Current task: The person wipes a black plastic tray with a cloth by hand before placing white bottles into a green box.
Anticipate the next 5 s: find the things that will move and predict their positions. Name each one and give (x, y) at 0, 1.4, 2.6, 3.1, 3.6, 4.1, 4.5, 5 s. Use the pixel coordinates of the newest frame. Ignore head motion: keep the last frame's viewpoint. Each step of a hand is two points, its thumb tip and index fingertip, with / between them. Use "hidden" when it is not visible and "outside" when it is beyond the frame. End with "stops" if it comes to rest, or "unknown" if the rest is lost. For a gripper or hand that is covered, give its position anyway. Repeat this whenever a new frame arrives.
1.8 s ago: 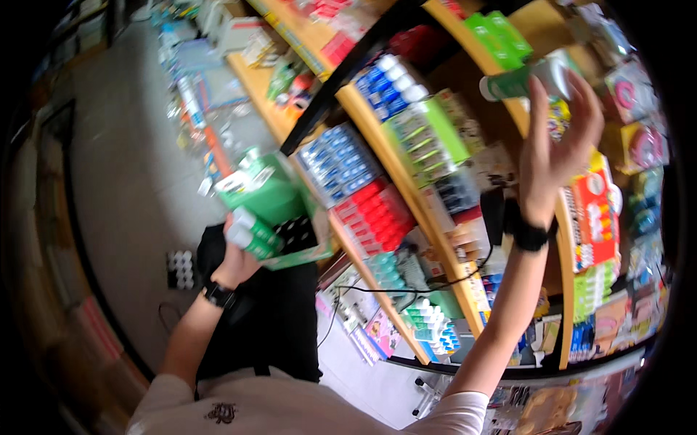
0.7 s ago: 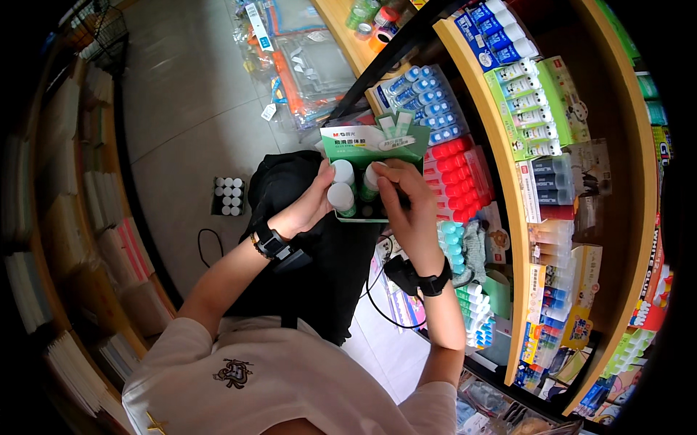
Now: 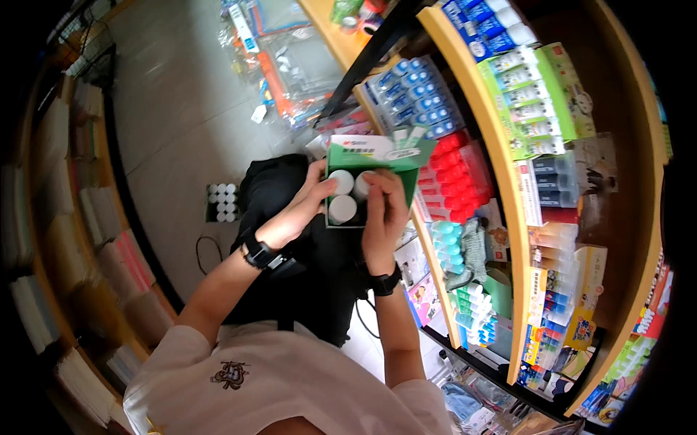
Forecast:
green cardboard display box: (370, 177) (355, 185) (369, 179) (377, 178) (374, 180) (373, 181) stops
green glue stick with white cap: (341, 183) (323, 186) (336, 177) (358, 177) (354, 180) (349, 182) (343, 181) (348, 175)
green glue stick with white cap: (342, 209) (323, 210) (336, 203) (358, 203) (354, 207) (349, 207) (343, 204) (348, 197)
green glue stick with white cap: (365, 185) (346, 189) (359, 181) (381, 178) (378, 180) (374, 182) (367, 180) (370, 176)
green glue stick with white cap: hidden hidden (378, 212) (384, 203) (378, 207) (376, 207) (373, 207) (369, 198)
left hand: (329, 179)/(334, 164) (311, 179)/(332, 163) (322, 171)/(339, 167) (349, 230)/(336, 165) stops

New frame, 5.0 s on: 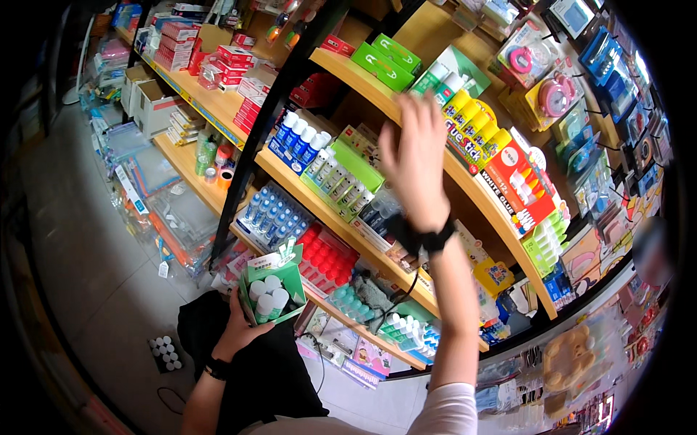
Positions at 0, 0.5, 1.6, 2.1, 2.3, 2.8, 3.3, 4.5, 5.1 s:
green cardboard display box: (272, 287) (274, 288) (279, 289) (274, 288) (275, 289) (273, 289) (278, 291) stops
green glue stick with white cap: (430, 79) hidden (304, 290) (299, 290) (298, 290) (289, 289) (289, 287) (297, 288) (291, 290)
green glue stick with white cap: (446, 89) (446, 89) (446, 89) (446, 89) (446, 89) (446, 89) (446, 89) hidden (313, 300)
right hand: (394, 135)/(402, 105) (436, 68)/(441, 70) (308, 291)/(313, 276) (306, 289)/(307, 278) (305, 288)/(306, 279) (293, 293)/(295, 286) (355, 225)/(365, 199) (333, 319)/(330, 306) (316, 303)/(322, 290)

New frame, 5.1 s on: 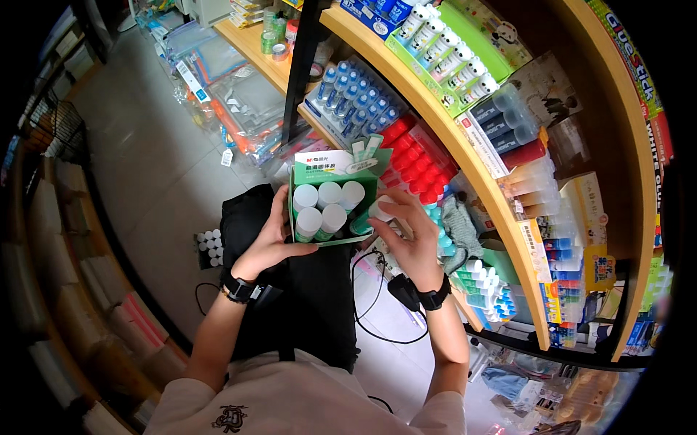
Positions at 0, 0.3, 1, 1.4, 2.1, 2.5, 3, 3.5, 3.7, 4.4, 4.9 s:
green cardboard display box: (335, 196) (339, 193) (339, 198) (337, 194) (326, 192) (325, 201) (355, 215) (343, 206) (337, 204) stops
green glue stick with white cap: (305, 197) (309, 195) (311, 198) hidden hidden hidden (328, 213) (317, 206) (312, 206) (316, 202) (306, 199)
green glue stick with white cap: (308, 222) (310, 220) (313, 223) hidden hidden hidden (328, 238) (316, 229) (312, 229) (318, 227) (305, 225)
green glue stick with white cap: (329, 194) (332, 193) (335, 196) hidden hidden hidden (352, 214) (338, 206) (332, 205) (340, 203) (331, 199)
green glue stick with white cap: (332, 220) (335, 218) (338, 220) hidden hidden hidden (352, 238) (340, 230) (335, 228) (342, 226) (331, 225)
green glue stick with white cap: (351, 195) (355, 194) (357, 197) hidden hidden hidden (373, 217) (359, 207) (353, 205) (361, 204) (354, 202)
green glue stick with white cap: (372, 216) (370, 216) (375, 203) hidden hidden hidden (393, 218) (382, 206) (374, 204) (385, 203) (375, 197)
green glue stick with white cap: hidden hidden hidden hidden hidden hidden hidden hidden outside (408, 266) (363, 229)
left hand: (313, 250)/(294, 182) (316, 248)/(299, 180) (316, 248)/(298, 181) (316, 242)/(296, 183) (311, 251)/(300, 177) (311, 251)/(279, 179) (341, 257)/(316, 185) (330, 250)/(304, 184) stops
right hand: (374, 223)/(386, 207) (370, 222)/(379, 209) (367, 212)/(374, 198) (376, 203)/(384, 186) (337, 183)/(325, 165) (368, 210)/(363, 189) (391, 223)/(395, 200) unknown

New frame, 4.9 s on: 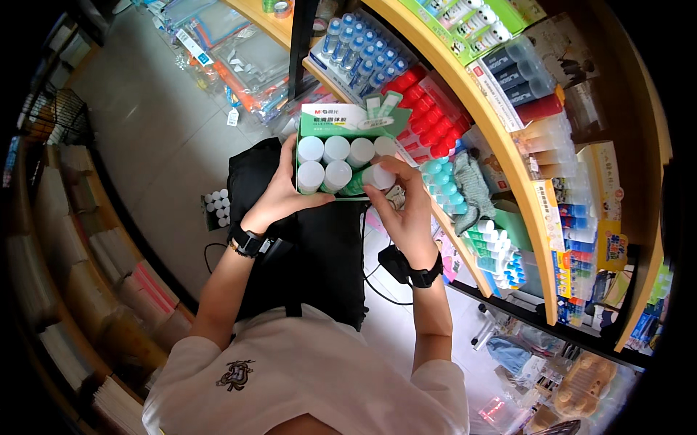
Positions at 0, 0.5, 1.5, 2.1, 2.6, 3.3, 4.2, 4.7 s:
green glue stick with white cap: (370, 179) (359, 175) (371, 185) (354, 174) (372, 172) (369, 173) (366, 174) (352, 176)
green glue stick with white cap: hidden hidden hidden hidden hidden hidden (422, 181) (389, 172)
right hand: (367, 190)/(385, 166) (360, 187)/(370, 164) (355, 191)/(361, 175) (345, 186)/(350, 170) unknown

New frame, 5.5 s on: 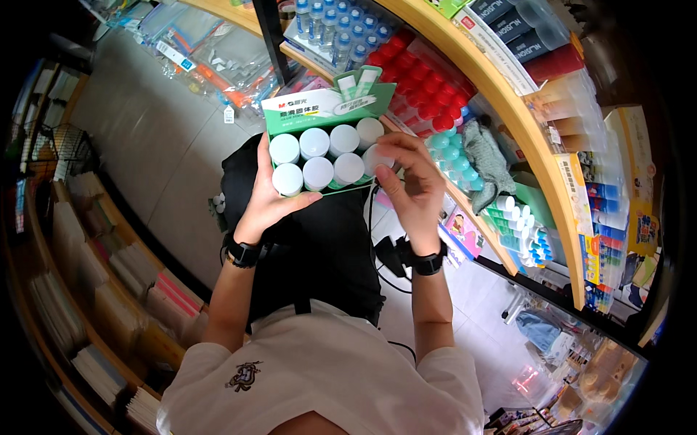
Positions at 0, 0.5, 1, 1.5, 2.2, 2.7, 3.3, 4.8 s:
green cardboard display box: (327, 141) (326, 151) (333, 150) (289, 182) (183, 266) (193, 265) (198, 270) (174, 240)
green glue stick with white cap: (284, 149) (279, 164) (303, 158) (284, 196) (199, 280) (207, 284) (212, 277) hidden
green glue stick with white cap: (288, 179) (281, 196) (305, 188) (294, 226) (206, 289) (218, 293) (228, 287) hidden
green glue stick with white cap: (315, 144) (310, 158) (334, 153) (305, 185) (200, 269) (210, 273) (207, 266) hidden
green glue stick with white cap: (317, 174) (313, 190) (335, 184) (314, 219) (210, 279) (221, 283) (223, 277) hidden
green glue stick with white cap: (343, 139) (342, 154) (362, 152) (324, 179) (206, 257) (214, 261) (200, 256) hidden
green glue stick with white cap: (369, 132) (370, 149) (386, 147) (342, 164) (209, 243) (216, 246) hidden hidden
green glue stick with white cap: (347, 170) (345, 186) (363, 183) (334, 212) (216, 269) (226, 272) (220, 265) hidden
green glue stick with white cap: (377, 161) (374, 178) (387, 175) (351, 198) (221, 256) (230, 257) (214, 251) hidden
left hand: (319, 197)/(276, 128) (315, 208)/(274, 136) (319, 203)/(280, 128) (264, 248)/(239, 169) (195, 269)/(205, 256) (202, 267)/(210, 257) (207, 281)/(206, 273) (250, 252)/(250, 251)
right hand: (373, 170)/(377, 155) (378, 174)/(383, 137) (390, 166)/(381, 145) (373, 193)/(362, 162) (212, 262)/(214, 225) (218, 264)/(217, 221) (212, 257)/(212, 222) (226, 265)/(222, 252)

